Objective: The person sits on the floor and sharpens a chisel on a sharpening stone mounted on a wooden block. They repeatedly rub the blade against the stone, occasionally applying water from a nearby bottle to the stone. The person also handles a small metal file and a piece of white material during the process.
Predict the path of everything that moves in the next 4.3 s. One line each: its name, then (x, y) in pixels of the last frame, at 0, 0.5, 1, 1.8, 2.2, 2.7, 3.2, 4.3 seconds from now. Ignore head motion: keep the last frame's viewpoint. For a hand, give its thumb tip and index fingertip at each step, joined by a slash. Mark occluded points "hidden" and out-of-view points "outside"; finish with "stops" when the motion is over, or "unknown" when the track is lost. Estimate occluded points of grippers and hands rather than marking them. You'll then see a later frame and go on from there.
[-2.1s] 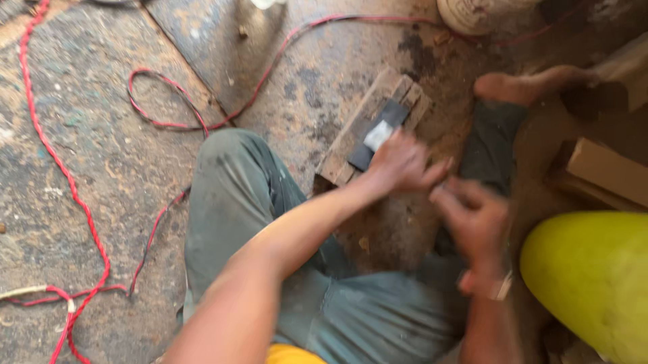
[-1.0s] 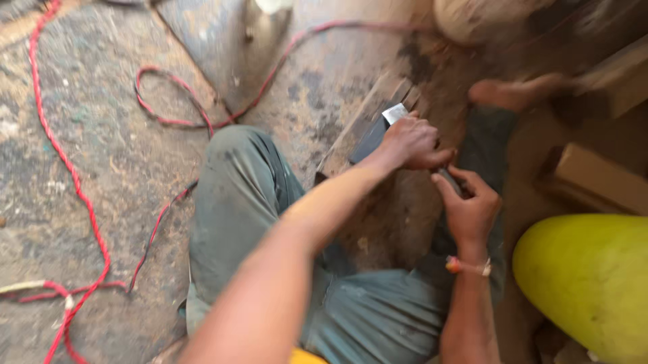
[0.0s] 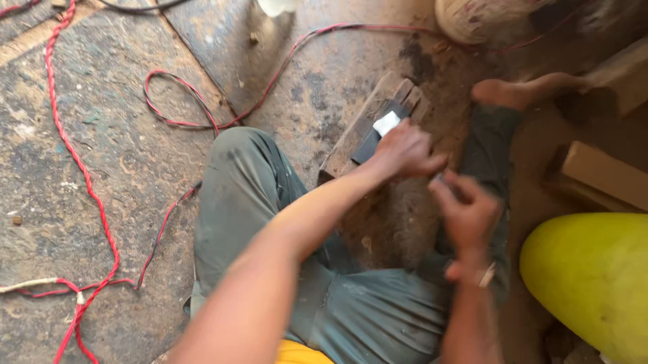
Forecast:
metal chisel with dark handle: (428, 168) (418, 178) (409, 186) (430, 175) (451, 160) (453, 155) (442, 159) (447, 148)
left hand: (445, 161)/(417, 155) (435, 170)/(405, 164) (429, 176)/(399, 169) (446, 169)/(416, 163) (469, 157)/(437, 150) (471, 151)/(443, 146) (462, 155)/(431, 151) (445, 159)/(436, 148)
right hand: (434, 185)/(443, 179) (424, 197)/(437, 188) (419, 205)/(430, 197) (427, 199)/(438, 192) (450, 178)/(463, 170) (456, 176)/(468, 166) (449, 181)/(462, 173) (460, 164)/(470, 151)

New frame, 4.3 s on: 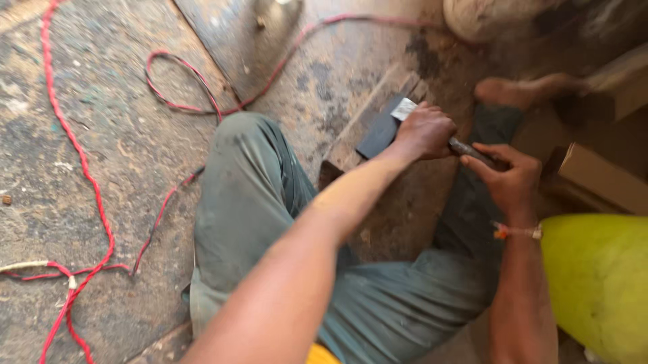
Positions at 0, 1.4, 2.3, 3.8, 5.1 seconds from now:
metal chisel with dark handle: (451, 143) (406, 188) (395, 206) (426, 181) (424, 167)
left hand: (447, 154)/(439, 143) (401, 185)/(396, 177) (396, 199)/(391, 190) (415, 179)/(412, 172) (410, 170)/(408, 166)
right hand: (464, 158)/(474, 146) (417, 207)/(428, 200) (410, 220)/(422, 214) (430, 199)/(442, 192) (438, 186)/(448, 181)

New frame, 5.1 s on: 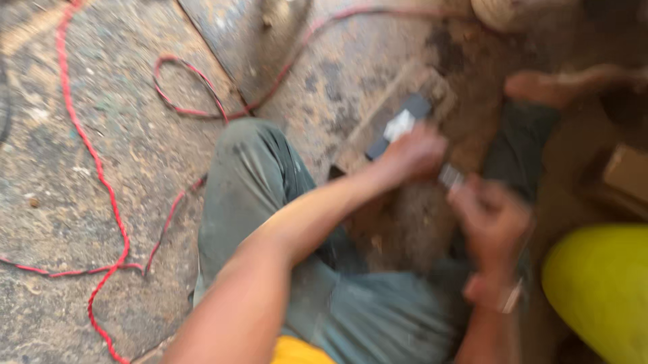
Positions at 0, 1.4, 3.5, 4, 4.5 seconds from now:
metal chisel with dark handle: (443, 171) (416, 208) hidden hidden hidden
left hand: (429, 172)/(427, 168) (417, 196)/(414, 193) unknown
right hand: (457, 194)/(469, 188) (432, 218)/(445, 216) unknown

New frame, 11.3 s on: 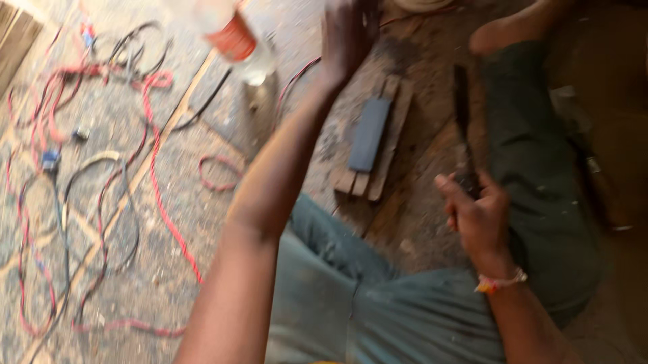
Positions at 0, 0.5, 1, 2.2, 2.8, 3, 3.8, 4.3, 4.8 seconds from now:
metal chisel with dark handle: (465, 142) (441, 181) (461, 151) (447, 148) (426, 152) (418, 159) (397, 186) (398, 192) (397, 193)
right hand: (442, 179)/(451, 189) (429, 213)/(435, 222) (443, 189)/(448, 198) (433, 173)/(449, 190) (425, 184)/(447, 170) (428, 187)/(441, 171) (385, 182)/(383, 161) (385, 188)/(387, 164) (379, 185)/(382, 157)

